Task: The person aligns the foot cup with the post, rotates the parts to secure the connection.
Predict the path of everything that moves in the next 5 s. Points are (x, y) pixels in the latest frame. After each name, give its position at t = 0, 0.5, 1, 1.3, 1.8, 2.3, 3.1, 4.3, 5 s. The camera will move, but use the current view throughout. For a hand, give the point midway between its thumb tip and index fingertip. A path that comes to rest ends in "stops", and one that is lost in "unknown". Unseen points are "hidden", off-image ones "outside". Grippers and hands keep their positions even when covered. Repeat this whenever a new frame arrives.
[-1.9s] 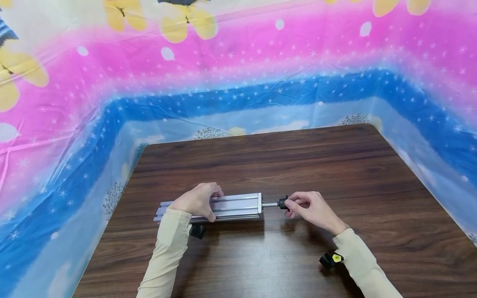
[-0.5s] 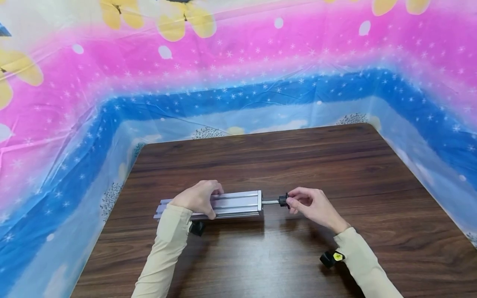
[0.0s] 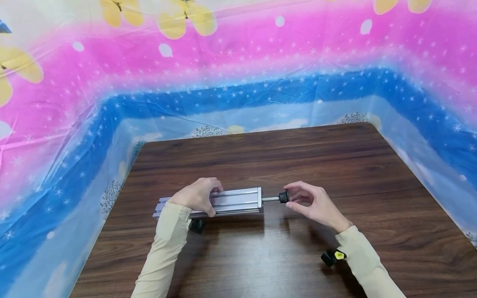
silver aluminum extrusion post: (215, 203) (213, 200) (211, 200) (212, 201) (214, 199) (214, 194) (211, 189) (211, 191) (208, 192)
black foot cup with threaded stem: (282, 197) (279, 195) (278, 193) (279, 193) (281, 192) (282, 187) (280, 184) (278, 185) (277, 186)
left hand: (214, 201) (213, 199) (210, 198) (211, 199) (215, 199) (215, 195) (212, 190) (212, 191) (209, 192)
right hand: (279, 195) (277, 192) (274, 191) (276, 190) (279, 189) (279, 185) (277, 182) (274, 182) (273, 184)

